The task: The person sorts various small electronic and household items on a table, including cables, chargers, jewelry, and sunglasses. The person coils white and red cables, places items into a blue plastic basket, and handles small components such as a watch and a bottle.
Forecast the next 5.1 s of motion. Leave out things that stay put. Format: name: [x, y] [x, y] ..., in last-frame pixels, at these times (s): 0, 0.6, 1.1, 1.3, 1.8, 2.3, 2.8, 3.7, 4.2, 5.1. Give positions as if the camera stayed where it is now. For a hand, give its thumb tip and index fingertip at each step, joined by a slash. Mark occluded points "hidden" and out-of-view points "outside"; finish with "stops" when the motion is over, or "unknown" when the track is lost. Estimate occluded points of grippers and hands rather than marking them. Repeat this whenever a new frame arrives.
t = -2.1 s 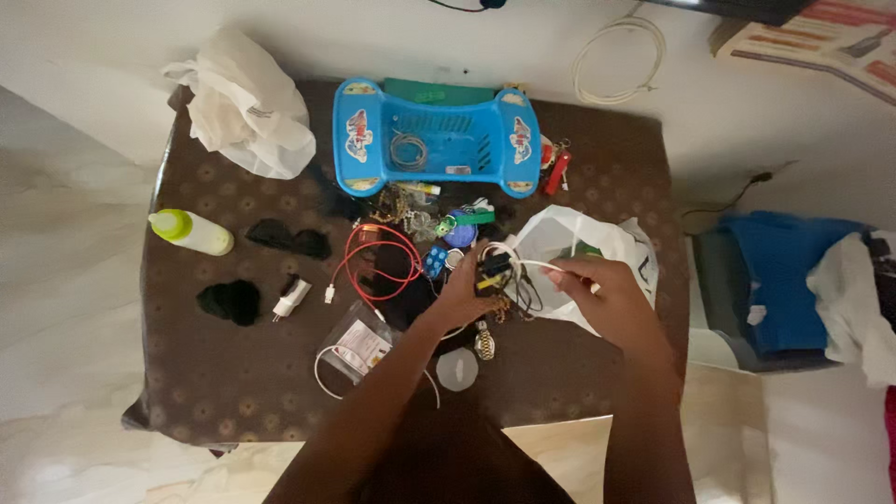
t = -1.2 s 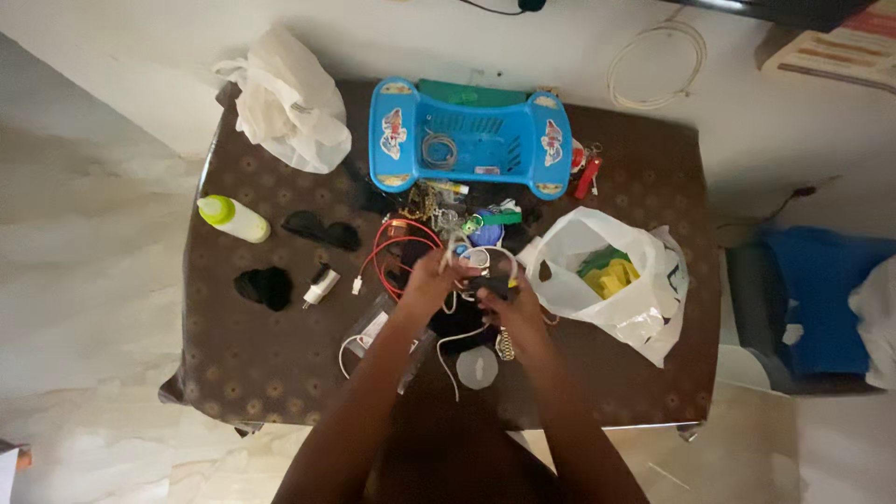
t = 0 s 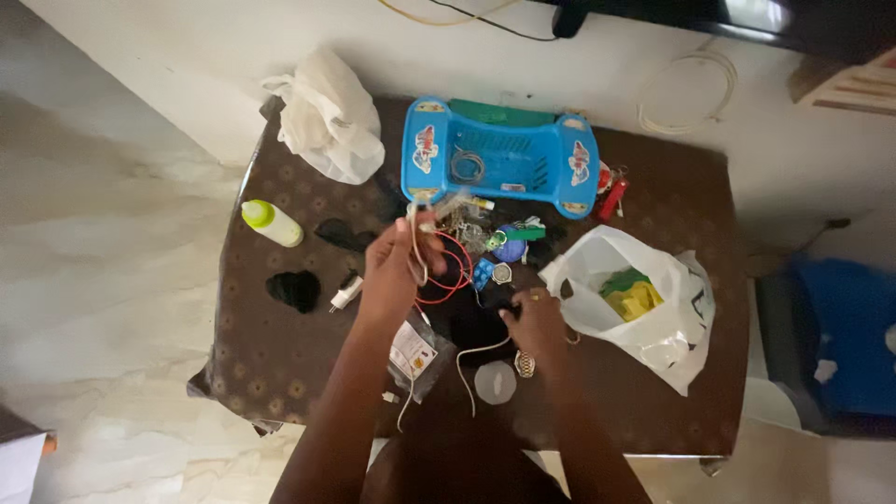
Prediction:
white USB cable: [424, 231] [387, 257] [366, 252] [445, 264] [437, 257] [452, 251] [478, 257] [462, 240] [455, 237] [468, 260]
left hand: [400, 220]/[431, 220] [337, 222]/[360, 231] [295, 211]/[311, 203] [412, 227]/[428, 213] [370, 221]/[397, 240] [461, 249]/[466, 259] [491, 281]/[479, 307] [435, 217]/[423, 254] [456, 239]/[465, 264] [460, 249]/[462, 291]
right hand: [499, 309]/[511, 292] [544, 254]/[542, 251] [621, 250]/[625, 259] [525, 267]/[516, 244] [536, 233]/[526, 225] [457, 321]/[451, 298] [475, 225]/[483, 217] [471, 279]/[463, 296] [471, 236]/[468, 236] [478, 269]/[505, 261]

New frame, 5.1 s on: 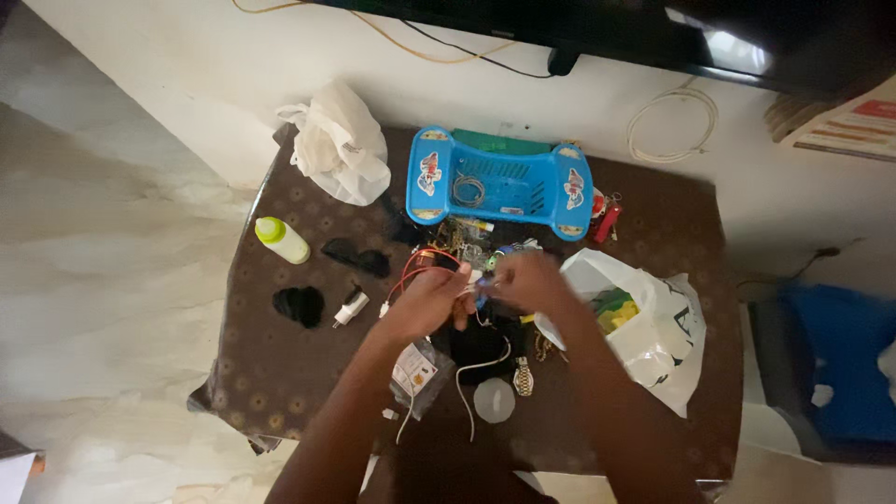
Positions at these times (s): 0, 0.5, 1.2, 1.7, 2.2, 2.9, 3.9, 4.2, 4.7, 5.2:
white USB cable: [470, 281] [454, 272] [459, 270] [470, 293] [475, 305] [480, 307] [489, 281] [508, 243] [478, 207] [468, 216]
left hand: [464, 269]/[464, 310] [445, 249]/[461, 250] [452, 263]/[466, 266] [459, 261]/[455, 287] [466, 280]/[466, 296] [474, 278]/[466, 296] [478, 252]/[467, 284] [489, 240]/[482, 246] [465, 204]/[454, 191] [465, 218]/[454, 188]
right hand: [480, 291]/[506, 284] [459, 320]/[454, 322] [466, 287]/[467, 286] [479, 327]/[480, 334] [497, 303]/[487, 305] [491, 307]/[504, 272] [493, 278]/[491, 269] [525, 234]/[521, 233] [492, 199]/[492, 206] [482, 209]/[484, 209]

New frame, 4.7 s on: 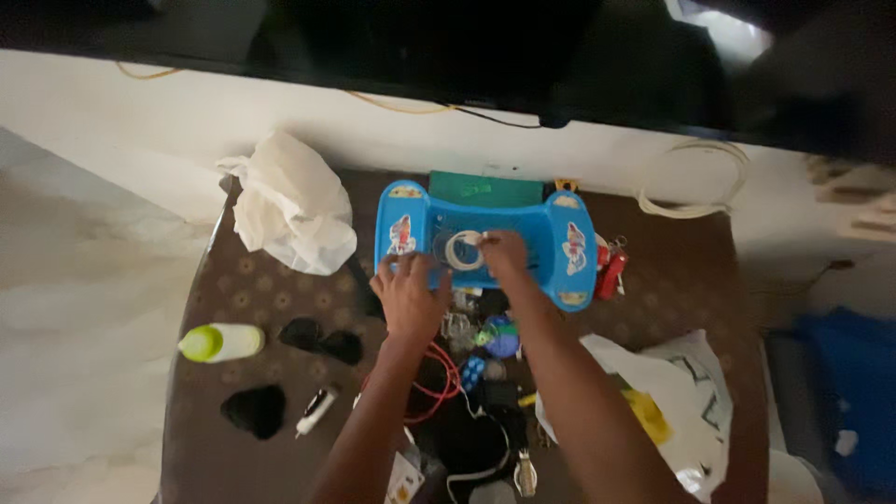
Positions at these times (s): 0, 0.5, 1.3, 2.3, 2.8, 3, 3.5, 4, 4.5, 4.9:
blue Nivea tin: [503, 337] [503, 337] [503, 337] [503, 337] [499, 336] [502, 348] [542, 268] [494, 257] [497, 250] [508, 238]
left hand: [446, 276]/[431, 261] [448, 284]/[433, 249] [463, 264]/[460, 256] [435, 275]/[430, 264] [448, 400]/[439, 382] [443, 392]/[429, 373] [467, 311]/[468, 303] [461, 264]/[469, 244] [463, 264]/[463, 251] [478, 268]/[470, 248]
right hand: [482, 238]/[481, 245] [471, 244]/[473, 244] [475, 258]/[479, 246] [511, 356]/[506, 344] [491, 346]/[507, 324] [503, 352]/[516, 334] [539, 274]/[548, 257] [517, 266]/[516, 265] [495, 269]/[507, 246] [529, 278]/[539, 262]

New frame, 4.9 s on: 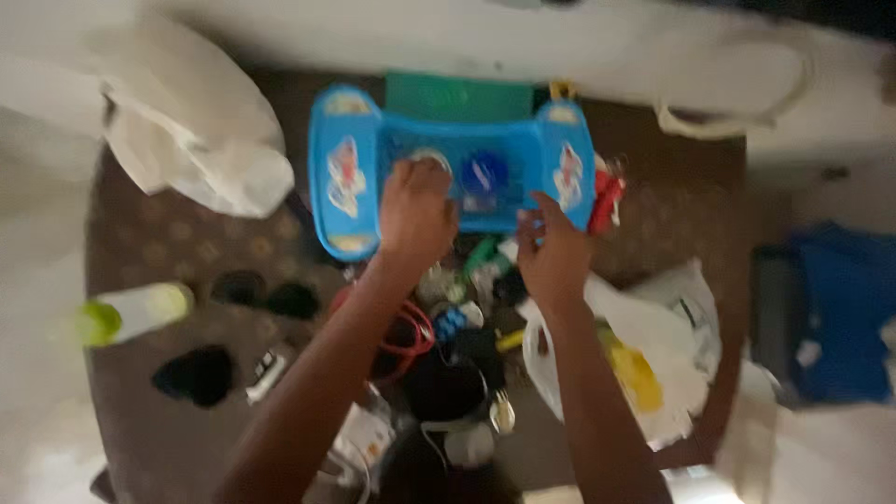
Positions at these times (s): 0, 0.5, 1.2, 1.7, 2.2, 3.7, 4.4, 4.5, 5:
black charger with cord: [476, 346] [476, 346] [476, 346] [493, 341] [490, 353] [392, 444] [398, 450] [417, 432] outside
white square power adapter: hidden [529, 293] [527, 306] [549, 307] stops
left hand: [451, 210]/[440, 184] [461, 368]/[453, 357] [435, 362]/[443, 349] [473, 341]/[474, 319] [504, 370]/[487, 335] [406, 454]/[404, 396] [406, 490]/[400, 425] outside/[423, 463] outside/[433, 471]
right hand: [514, 222]/[527, 200] [517, 324]/[529, 298] [521, 328]/[540, 300] [514, 348]/[516, 335] [522, 358]/[522, 349] [458, 483]/[461, 447] [403, 486]/[397, 470] [437, 421]/[437, 397] outside/[495, 475]

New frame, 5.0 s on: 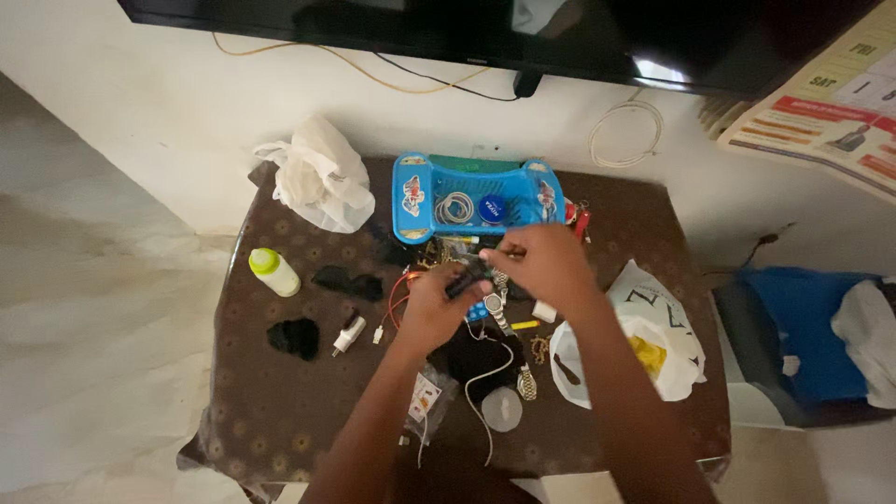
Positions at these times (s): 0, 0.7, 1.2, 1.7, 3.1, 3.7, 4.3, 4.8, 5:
black charger with cord: [469, 277] [468, 279] [456, 274] [464, 303] [470, 293] [460, 314] [492, 346] stops
left hand: [490, 289]/[475, 274] [480, 283]/[477, 286] [450, 264]/[456, 260] [477, 306]/[470, 297] [481, 291]/[473, 284] [465, 288]/[470, 294] [506, 315]/[507, 308] [514, 301]/[509, 297] [508, 298]/[508, 286]
right hand: [483, 263]/[505, 260] [500, 265]/[502, 264] [459, 333]/[451, 335] [502, 287]/[501, 283] [511, 307]/[517, 292] [530, 298]/[509, 314] [526, 314]/[515, 323] [520, 302]/[519, 289] [522, 301]/[521, 290]

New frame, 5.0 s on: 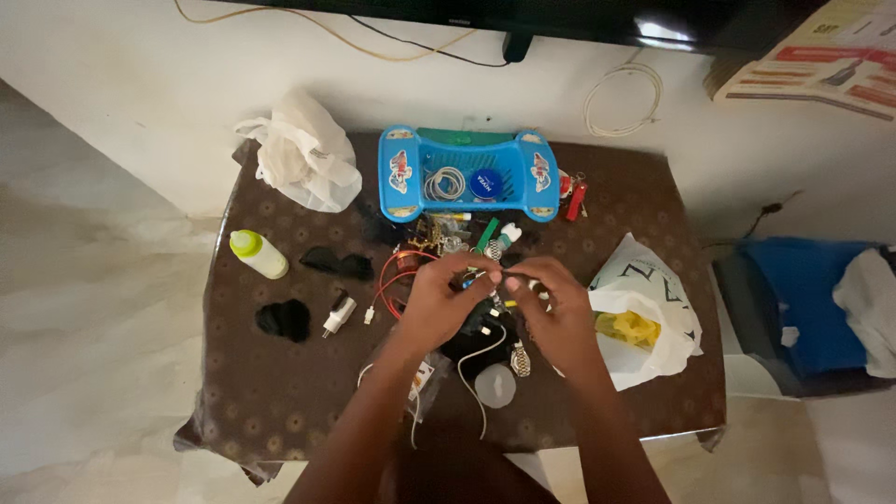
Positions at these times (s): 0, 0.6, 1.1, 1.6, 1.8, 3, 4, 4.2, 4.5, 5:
black charger with cord: [482, 325] [492, 333] [487, 332] [489, 337] [490, 340] [496, 333] [508, 336] [509, 333] [508, 336] [498, 317]
left hand: [496, 279]/[495, 267] [500, 278]/[500, 280] [487, 276]/[487, 276] [495, 281]/[497, 288] [498, 283]/[499, 289] [497, 283]/[494, 275] [512, 297]/[514, 287] [511, 301]/[517, 295] [516, 303]/[520, 304] [491, 279]/[495, 282]
right hand: [510, 282]/[509, 270] [513, 278]/[506, 277] [495, 291]/[499, 291] [523, 289]/[513, 290] [514, 295]/[513, 280] [515, 291]/[507, 298] [520, 294]/[516, 288] [528, 305]/[519, 289] [521, 313]/[523, 301] [516, 303]/[518, 294]

